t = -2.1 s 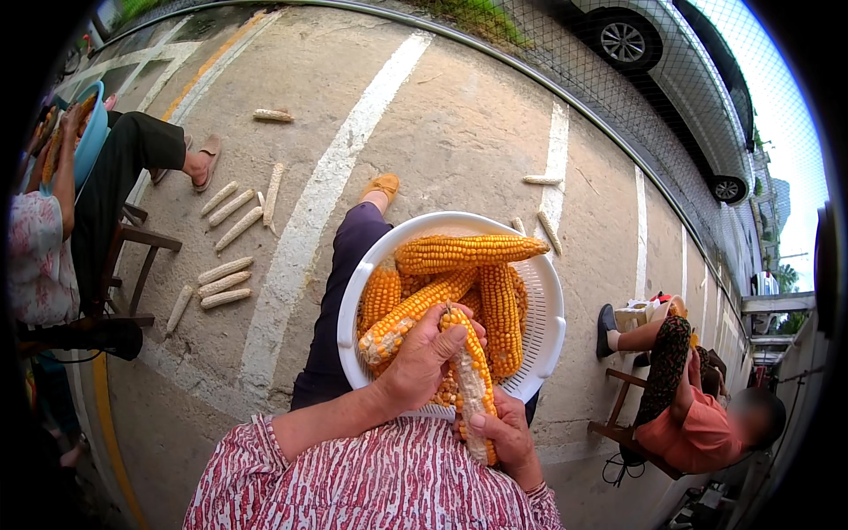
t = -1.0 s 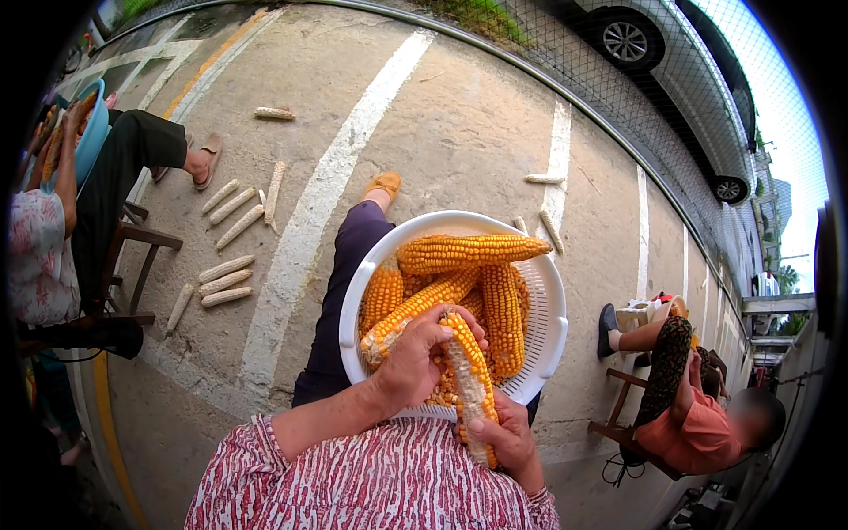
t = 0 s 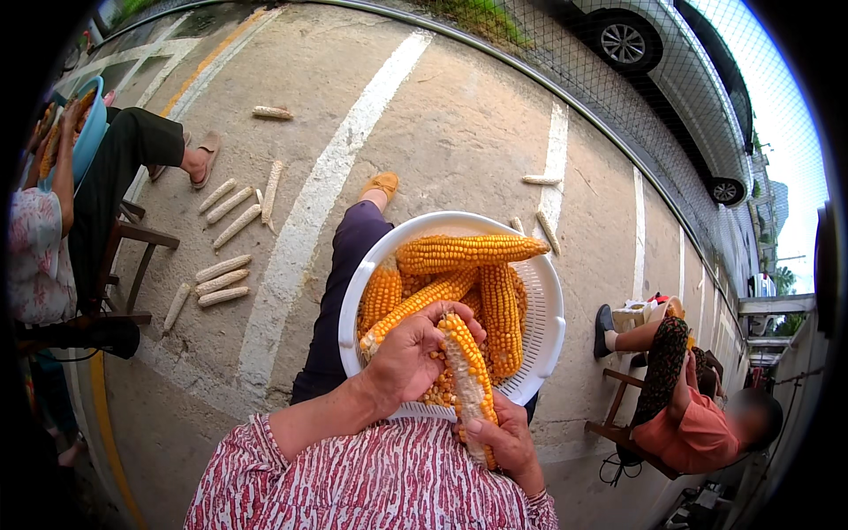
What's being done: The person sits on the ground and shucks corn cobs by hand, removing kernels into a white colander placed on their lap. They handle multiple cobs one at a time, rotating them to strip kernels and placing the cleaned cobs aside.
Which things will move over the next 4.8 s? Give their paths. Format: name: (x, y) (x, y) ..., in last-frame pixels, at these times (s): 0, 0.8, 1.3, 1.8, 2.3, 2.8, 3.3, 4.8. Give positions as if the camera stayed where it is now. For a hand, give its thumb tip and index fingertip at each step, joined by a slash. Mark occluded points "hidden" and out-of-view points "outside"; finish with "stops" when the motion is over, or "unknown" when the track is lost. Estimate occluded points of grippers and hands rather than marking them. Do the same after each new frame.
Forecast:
partly shelled corn cob: (470, 386) (467, 387) (480, 384) (479, 387) (472, 392) (474, 387) (471, 387) (414, 346)
left hand: (440, 334)/(468, 316) (439, 333)/(467, 319) (447, 315)/(481, 310) (458, 321)/(475, 317) (451, 315)/(465, 331) (458, 321)/(463, 311) (476, 371)/(465, 319) (447, 288)/(461, 271)
right hand: (470, 423)/(464, 395) (463, 427)/(468, 394) (485, 420)/(470, 396) (486, 421)/(469, 401) (480, 424)/(462, 405) (478, 421)/(464, 397) (474, 421)/(461, 397) (483, 312)/(464, 298)

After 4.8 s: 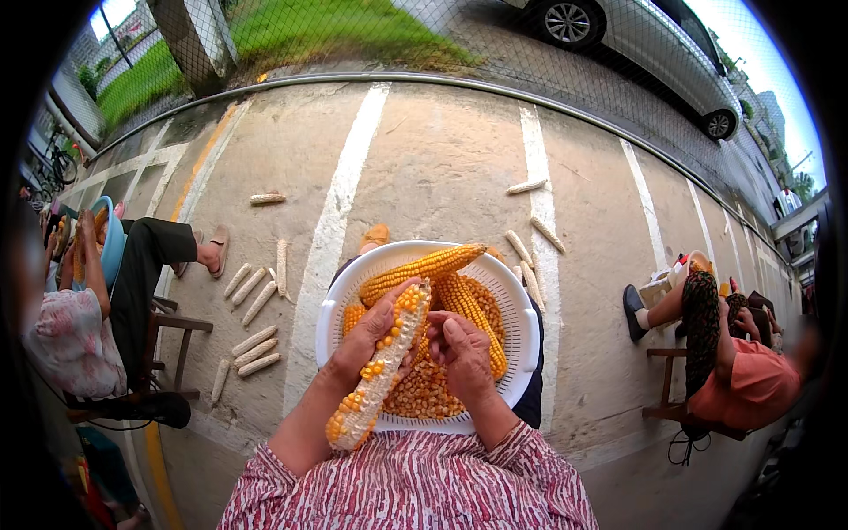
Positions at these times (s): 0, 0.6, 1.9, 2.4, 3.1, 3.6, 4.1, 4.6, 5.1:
partly shelled corn cob: (382, 363) (387, 393) stops
left hand: (392, 308)/(415, 293) (418, 354)/(433, 322) (431, 374)/(441, 335) (427, 372)/(439, 332) (429, 374)/(440, 333) (423, 379)/(439, 336) (418, 375)/(438, 332) (428, 379)/(442, 333) (419, 374)/(435, 332)
right hand: (447, 323)/(430, 316) (432, 350)/(425, 327) (437, 361)/(429, 345) (446, 359)/(429, 346) (445, 354)/(430, 350) (444, 358)/(427, 354) (448, 355)/(429, 347) (440, 360)/(430, 353) (442, 370)/(426, 342)

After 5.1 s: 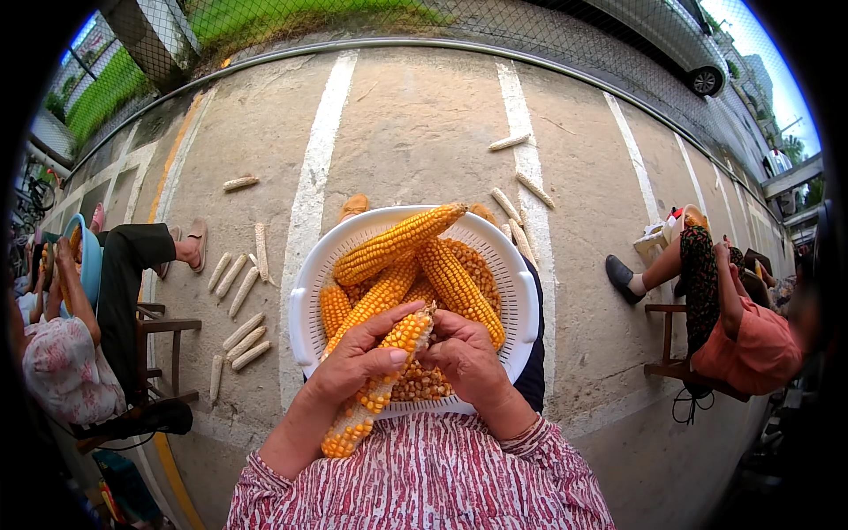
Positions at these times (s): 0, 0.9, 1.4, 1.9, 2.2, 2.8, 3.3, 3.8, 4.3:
partly shelled corn cob: (378, 382) (376, 381) (377, 380) (379, 381) (379, 382) (382, 382) (381, 386) (379, 376) (365, 344)
left hand: (405, 358)/(420, 307) (391, 342)/(418, 305) (399, 344)/(420, 305) (404, 349)/(422, 306) (404, 352)/(422, 309) (413, 362)/(422, 312) (413, 362)/(423, 314) (394, 343)/(413, 303) (341, 302)/(353, 257)
right hand: (431, 349)/(410, 320) (412, 359)/(408, 310) (408, 357)/(408, 315) (409, 356)/(410, 319) (420, 355)/(411, 317) (448, 317)/(429, 338) (441, 324)/(429, 344) (438, 331)/(416, 327) (417, 358)/(406, 347)

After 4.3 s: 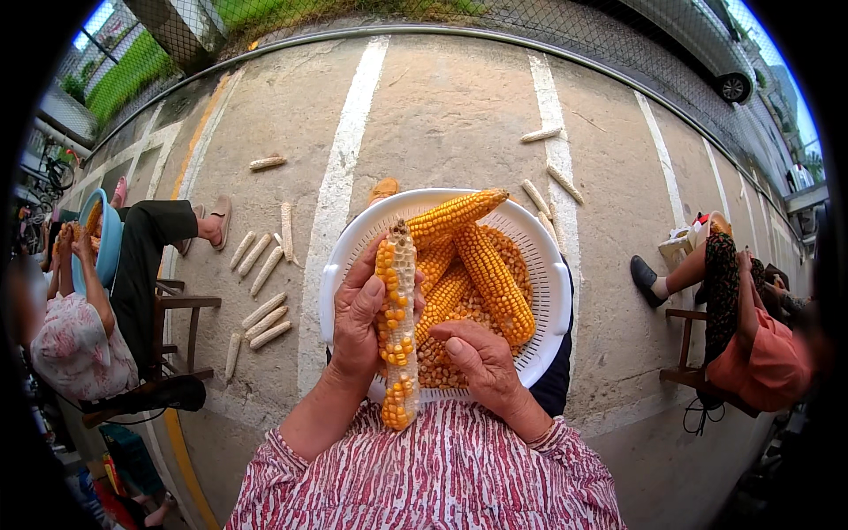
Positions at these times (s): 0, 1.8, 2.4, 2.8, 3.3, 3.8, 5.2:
partly shelled corn cob: (398, 327) (354, 343) (350, 343) (346, 344) (346, 346) (345, 345) (353, 343)
left hand: (376, 282)/(389, 237) (300, 327)/(296, 291) (306, 344)/(297, 294) (305, 346)/(300, 293) (308, 347)/(304, 295) stops
right hand: (448, 344)/(437, 333) (464, 361)/(457, 342) (485, 338)/(485, 303) (473, 340)/(471, 304) (444, 342)/(430, 310) (415, 337)/(395, 312) (428, 352)/(421, 338)

